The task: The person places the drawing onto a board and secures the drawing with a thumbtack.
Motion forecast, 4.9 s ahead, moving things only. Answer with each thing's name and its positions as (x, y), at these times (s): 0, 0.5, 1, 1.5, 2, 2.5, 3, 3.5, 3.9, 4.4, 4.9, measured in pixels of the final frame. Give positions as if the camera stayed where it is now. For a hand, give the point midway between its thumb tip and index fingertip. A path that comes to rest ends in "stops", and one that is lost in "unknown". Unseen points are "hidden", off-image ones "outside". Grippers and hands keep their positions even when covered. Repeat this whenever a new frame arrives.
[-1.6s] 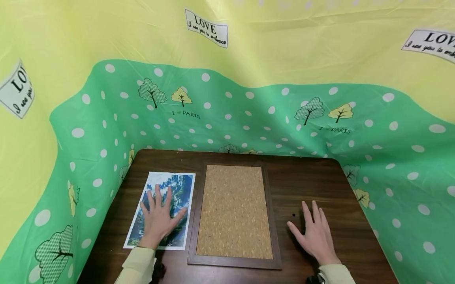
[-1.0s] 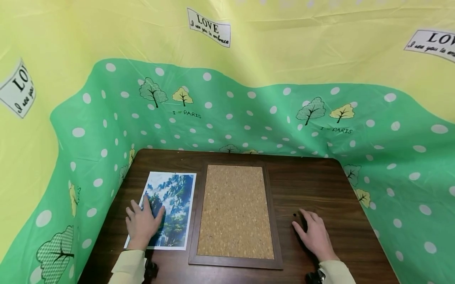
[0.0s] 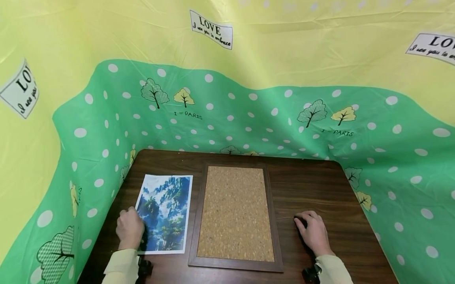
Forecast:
blue landscape drawing: (160, 213) (158, 212) (156, 213) (153, 212) (153, 209) (158, 207) (176, 203) (199, 202) (211, 205) (225, 207) (230, 211)
left hand: (139, 219) (134, 221) (132, 220) (126, 219) (125, 218) (133, 214) (155, 211) (176, 208) (190, 211) (205, 212) (211, 214)

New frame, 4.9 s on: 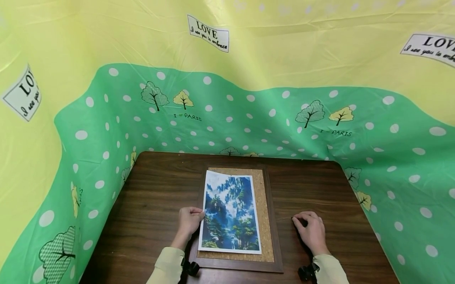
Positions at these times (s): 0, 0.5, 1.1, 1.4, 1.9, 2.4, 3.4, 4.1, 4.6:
small black thumbtack: (293, 217) (292, 216) (290, 214) (282, 204) (267, 191) (251, 183) (240, 177) stops
right hand: (302, 219) (302, 220) (298, 215) (290, 207) (275, 194) (258, 184) (246, 178) stops

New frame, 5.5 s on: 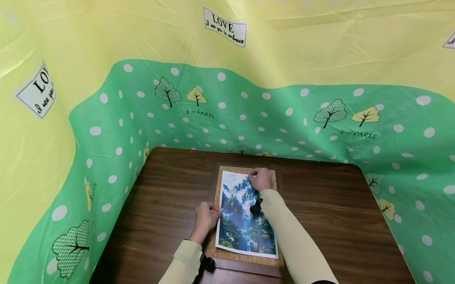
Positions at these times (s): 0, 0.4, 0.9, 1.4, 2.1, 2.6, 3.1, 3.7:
right hand: (257, 176) (256, 176) (256, 175) (257, 176) (257, 176) (256, 176) (257, 176) (267, 186)

